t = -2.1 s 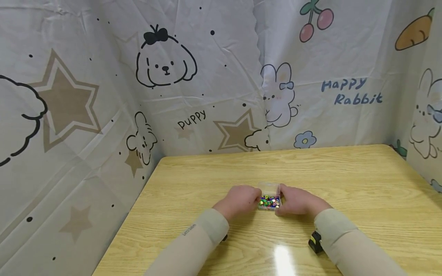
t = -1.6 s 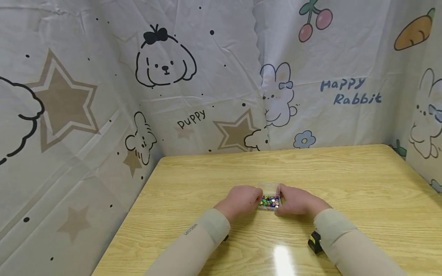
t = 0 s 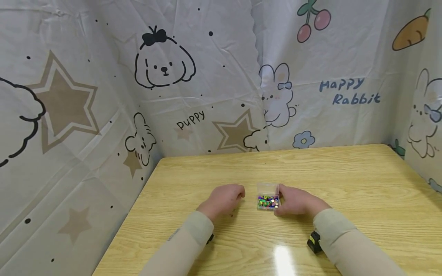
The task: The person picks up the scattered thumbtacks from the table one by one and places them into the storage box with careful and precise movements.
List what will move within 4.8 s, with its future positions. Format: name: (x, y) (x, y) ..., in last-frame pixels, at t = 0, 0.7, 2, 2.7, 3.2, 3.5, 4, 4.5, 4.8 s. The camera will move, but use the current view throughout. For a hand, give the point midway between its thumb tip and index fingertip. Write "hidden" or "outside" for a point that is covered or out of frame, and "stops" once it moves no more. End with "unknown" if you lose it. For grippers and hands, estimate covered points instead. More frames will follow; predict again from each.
left hand: (237, 195) (224, 200) (237, 197) (251, 199) (254, 201) (252, 200) (238, 200) (230, 202) (226, 200)

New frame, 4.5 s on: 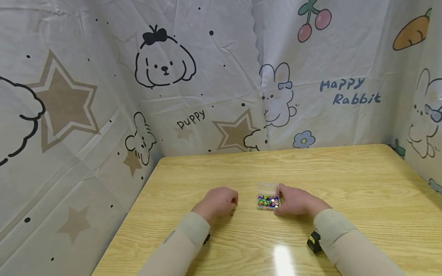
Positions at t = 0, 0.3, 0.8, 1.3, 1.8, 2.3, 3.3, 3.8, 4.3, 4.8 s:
left hand: (230, 202) (226, 199) (225, 200) (234, 199) (246, 198) (252, 199) (249, 199) (232, 200) (231, 204) (240, 202)

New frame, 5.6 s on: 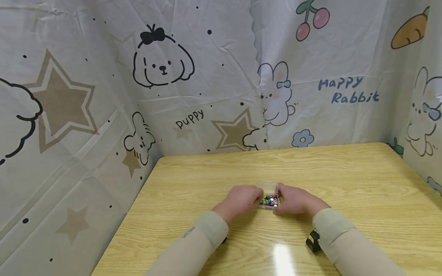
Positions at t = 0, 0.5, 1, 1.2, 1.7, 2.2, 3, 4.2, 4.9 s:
left hand: (253, 198) (254, 201) (247, 198) (239, 198) (226, 204) (225, 204) (239, 200) (252, 199) (247, 197)

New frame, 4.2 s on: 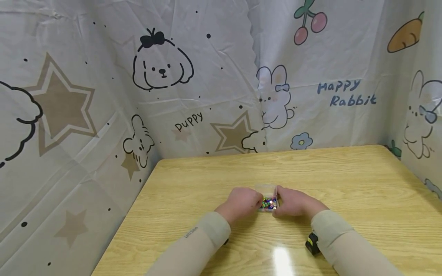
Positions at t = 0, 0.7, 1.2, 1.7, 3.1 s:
left hand: (251, 202) (246, 199) (229, 208) (226, 211) unknown

